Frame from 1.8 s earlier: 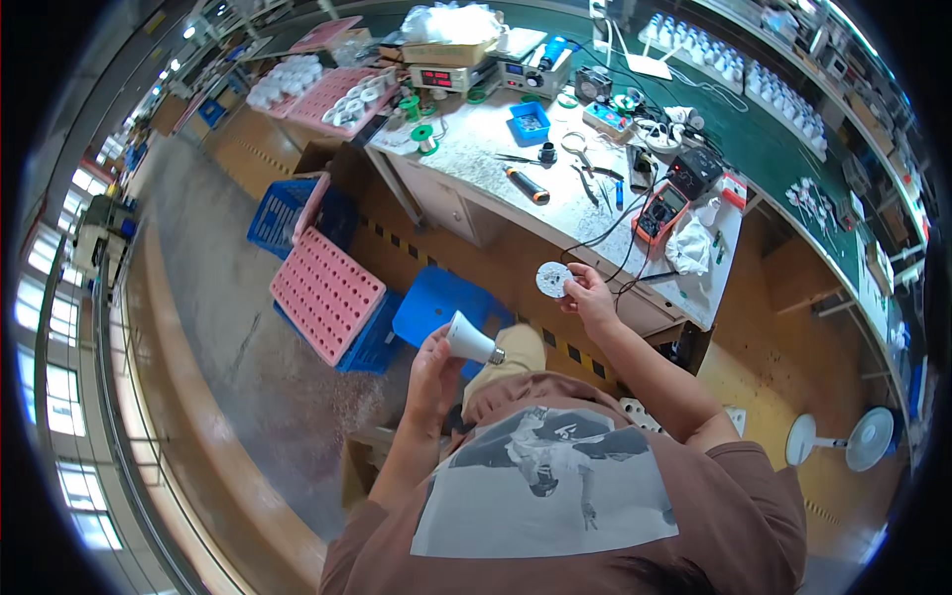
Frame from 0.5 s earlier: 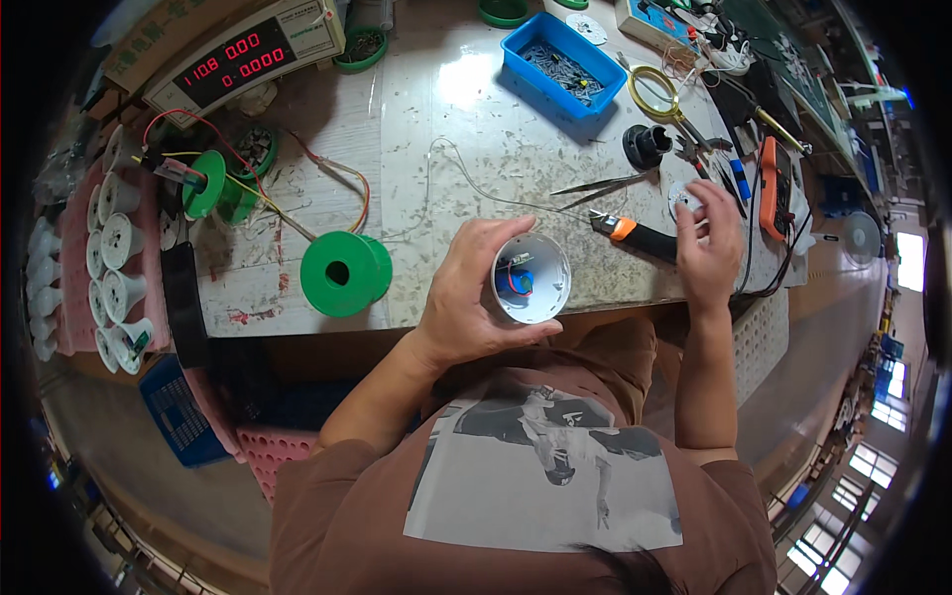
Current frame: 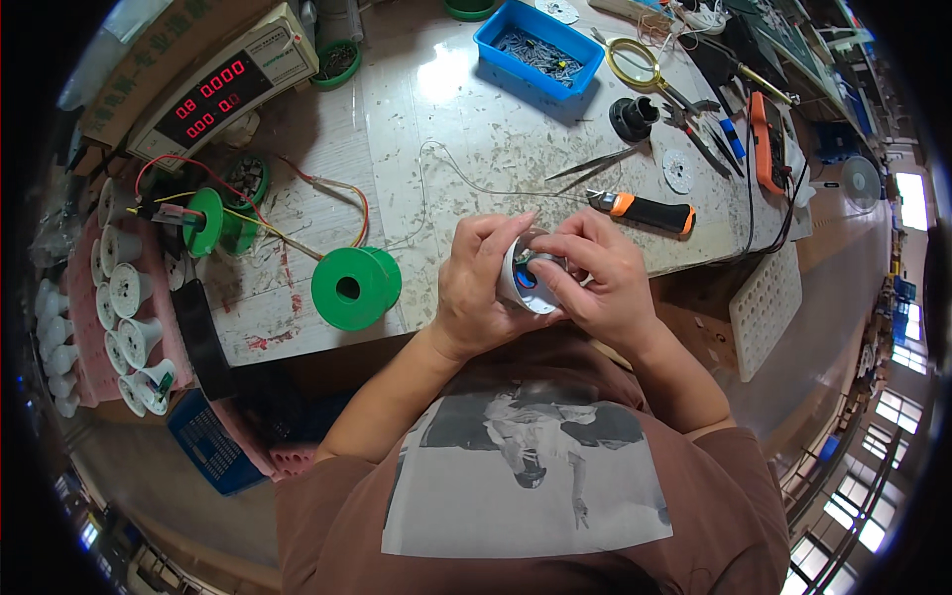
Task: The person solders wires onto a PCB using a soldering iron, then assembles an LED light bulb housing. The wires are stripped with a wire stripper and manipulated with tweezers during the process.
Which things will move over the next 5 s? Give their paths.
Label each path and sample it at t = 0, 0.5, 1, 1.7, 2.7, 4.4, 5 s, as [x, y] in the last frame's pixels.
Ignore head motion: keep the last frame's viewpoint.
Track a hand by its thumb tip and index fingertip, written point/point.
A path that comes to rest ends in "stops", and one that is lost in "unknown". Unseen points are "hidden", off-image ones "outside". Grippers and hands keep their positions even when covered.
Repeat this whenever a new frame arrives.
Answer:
white bulb housing: [531, 275] [561, 291] [573, 287] [570, 265] [551, 298] [556, 297] [534, 318]
small green circuit board: [527, 259] [555, 285] [568, 279] hidden [564, 307] [558, 311] [551, 330]
left hand: [563, 300]/[535, 217] [582, 286]/[551, 255] [590, 282]/[562, 252] [578, 302]/[554, 241] [568, 316]/[556, 262] [568, 307]/[551, 267] [565, 320]/[532, 275]
right hand: [538, 269]/[539, 247] [564, 298]/[561, 273] [582, 294]/[580, 275] [596, 256]/[582, 244] [581, 312]/[573, 296] [587, 296]/[578, 293] [574, 312]/[566, 298]

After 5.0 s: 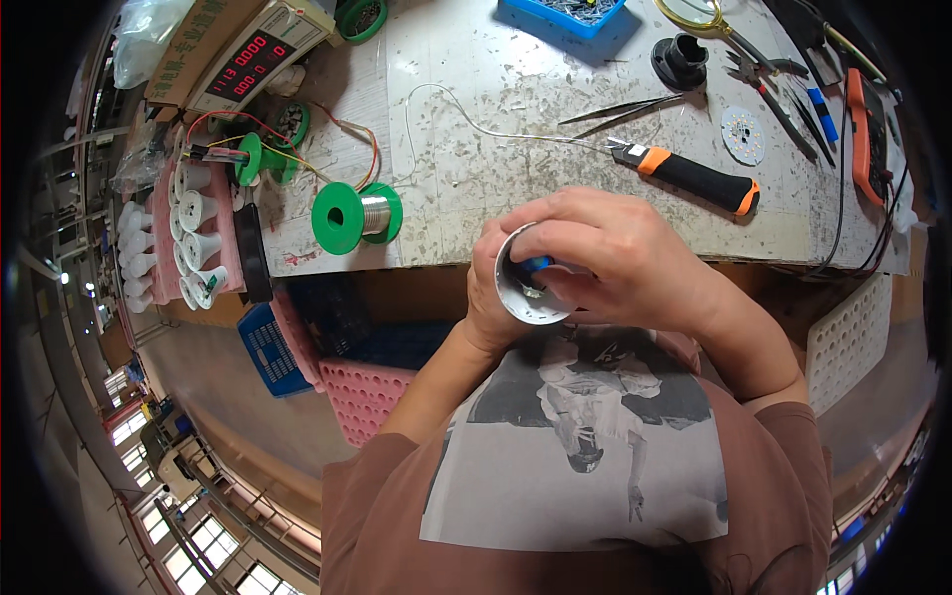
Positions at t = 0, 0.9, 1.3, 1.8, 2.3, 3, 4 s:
white bulb housing: [531, 275] [527, 209] [523, 219] [520, 212] [515, 209] [511, 211] [519, 206]
small green circuit board: [533, 290] [542, 205] [541, 216] [536, 217] stops
left hand: [573, 286]/[532, 226] [562, 289]/[470, 186] [543, 246]/[500, 167] [519, 224]/[503, 168] [513, 221]/[492, 165] [508, 220]/[490, 170] [516, 216]/[495, 164]
right hand: [553, 274]/[527, 253] [560, 216]/[564, 183] [556, 230]/[555, 203] [548, 226]/[558, 215] [541, 226]/[552, 220] [544, 222]/[555, 221] [540, 230]/[556, 226]

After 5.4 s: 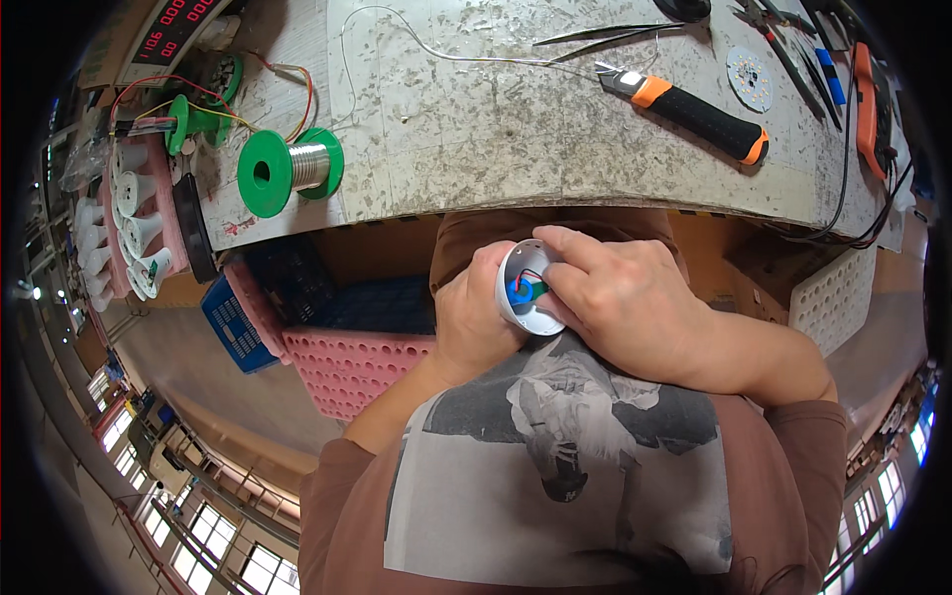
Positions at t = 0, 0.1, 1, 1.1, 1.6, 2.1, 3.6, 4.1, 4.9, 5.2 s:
white bulb housing: [531, 287] [533, 297] [528, 296] [530, 295] [530, 300] [528, 288] [486, 94] [477, 101] [486, 107] [486, 107]
small green circuit board: [540, 290] [541, 303] [540, 298] [545, 297] [535, 294] [516, 282] [442, 85] [484, 158] [504, 183] [479, 182]
left hand: [554, 296]/[518, 248] [559, 303]/[522, 255] [562, 313]/[525, 265] [563, 312]/[526, 264] [565, 322]/[535, 264] [564, 309]/[534, 257] [427, 119]/[400, 87] [466, 186]/[435, 165] [510, 197]/[491, 177] [493, 186]/[483, 167]
right hand: [563, 303]/[571, 287] [554, 313]/[576, 297] [559, 306]/[561, 287] [551, 306]/[571, 288] [538, 309]/[564, 292] [536, 263]/[566, 251] [478, 97]/[473, 69] [514, 166]/[507, 133] [541, 170]/[534, 151] [542, 153]/[528, 109]

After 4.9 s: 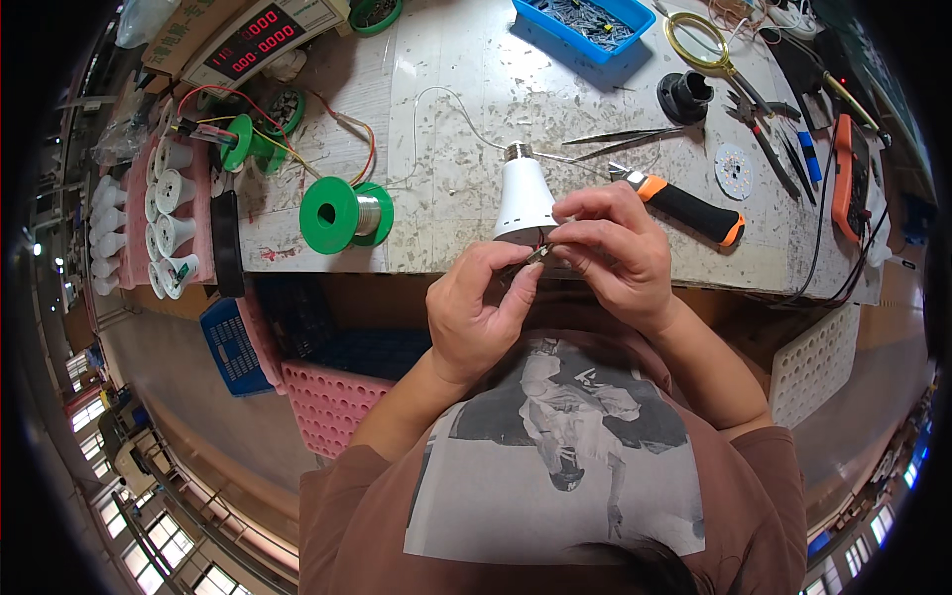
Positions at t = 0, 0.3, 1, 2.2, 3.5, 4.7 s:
white bulb housing: [525, 198] [525, 198] [511, 164] [523, 174] [544, 170] [544, 170]
small green circuit board: [531, 257] [511, 254] [484, 244] [521, 229] [567, 233] [565, 226]
gold-handled soldering iron: [840, 92] [840, 92] [840, 92] [840, 92] [840, 92] [873, 130]
left hand: [533, 269]/[521, 252] [522, 259]/[514, 242] [461, 218]/[482, 205] [514, 240]/[514, 226] [558, 248]/[551, 232] [553, 239]/[548, 227]
right hand: [560, 250]/[557, 235] [560, 235]/[555, 200] [549, 207]/[533, 175] [561, 218]/[554, 188] [596, 238]/[594, 221] [867, 113]/[863, 103]

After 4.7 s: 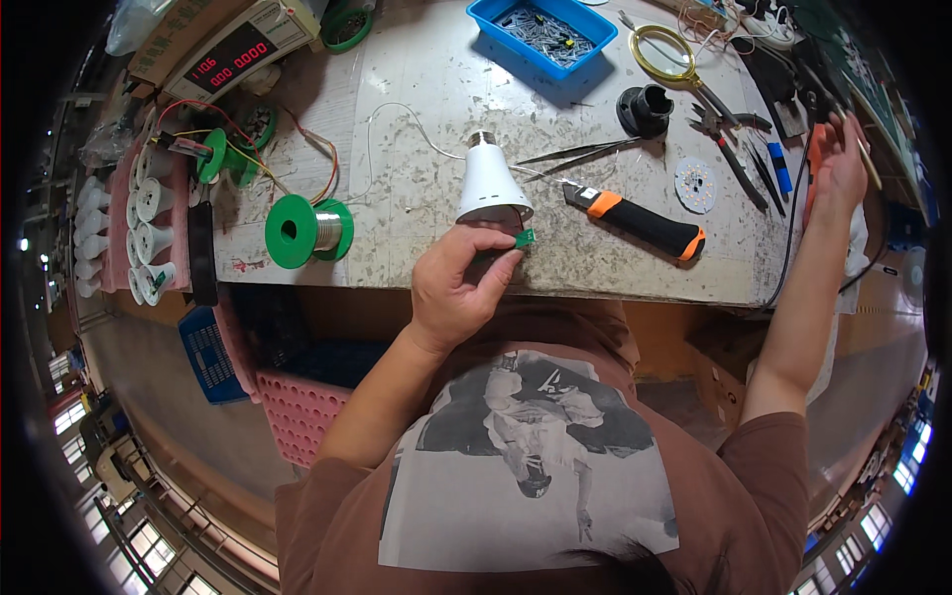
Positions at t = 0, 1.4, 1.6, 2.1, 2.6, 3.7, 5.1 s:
white bulb housing: [489, 181] [489, 181] [489, 181] [496, 213] [473, 184] stops
small green circuit board: [519, 241] [518, 242] [509, 244] [482, 241] [449, 239] [473, 236] [513, 239]
gold-handled soldering iron: [849, 137] [644, 168] [646, 153] [565, 31] [540, 255] [518, 217] [516, 280]
silver solder wire strand: [425, 138] [425, 138] [425, 138] [425, 138] [389, 141] [400, 164] [404, 161]
left hand: [507, 254]/[501, 242] [500, 261]/[509, 252] [497, 266]/[500, 254] [494, 234]/[512, 217] [490, 274]/[485, 260] [483, 273]/[474, 268] [495, 273]/[487, 268]
right hand: [843, 120]/[839, 111] [594, 192]/[617, 166] [582, 153]/[608, 122] [537, 35]/outside [514, 291]/[538, 253] [521, 249]/[519, 222] [584, 362]/[619, 295]

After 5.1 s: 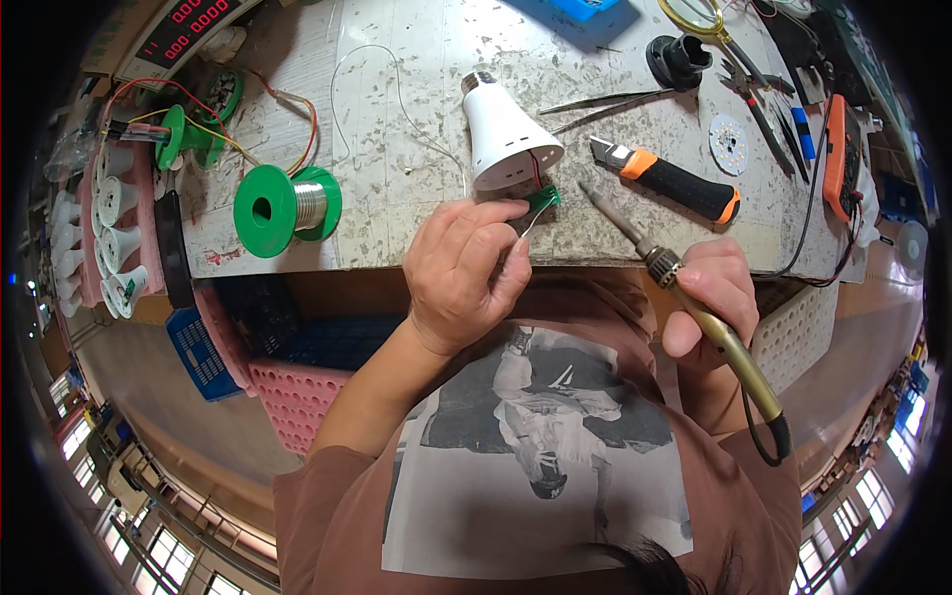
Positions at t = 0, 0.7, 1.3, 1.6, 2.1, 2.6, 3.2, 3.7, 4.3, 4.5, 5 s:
gold-handled soldering iron: [684, 293] [663, 270] [668, 255] [672, 257] [671, 263] [674, 267] [671, 271] [672, 277] stops
silver solder wire strand: [403, 110] [400, 109] [398, 106] [383, 98] [388, 96] stops
left hand: [516, 243]/[509, 238] [518, 239]/[514, 236] [515, 233]/[513, 227] [520, 226]/[529, 200] [526, 225]/[532, 198] stops
right hand: [640, 351]/[681, 272] [613, 299]/[641, 245] [627, 271]/[649, 230] [630, 273]/[650, 232] [642, 275]/[657, 239] [643, 281]/[661, 246] [639, 287]/[658, 248] [638, 289]/[659, 252] [638, 297]/[659, 254] unknown

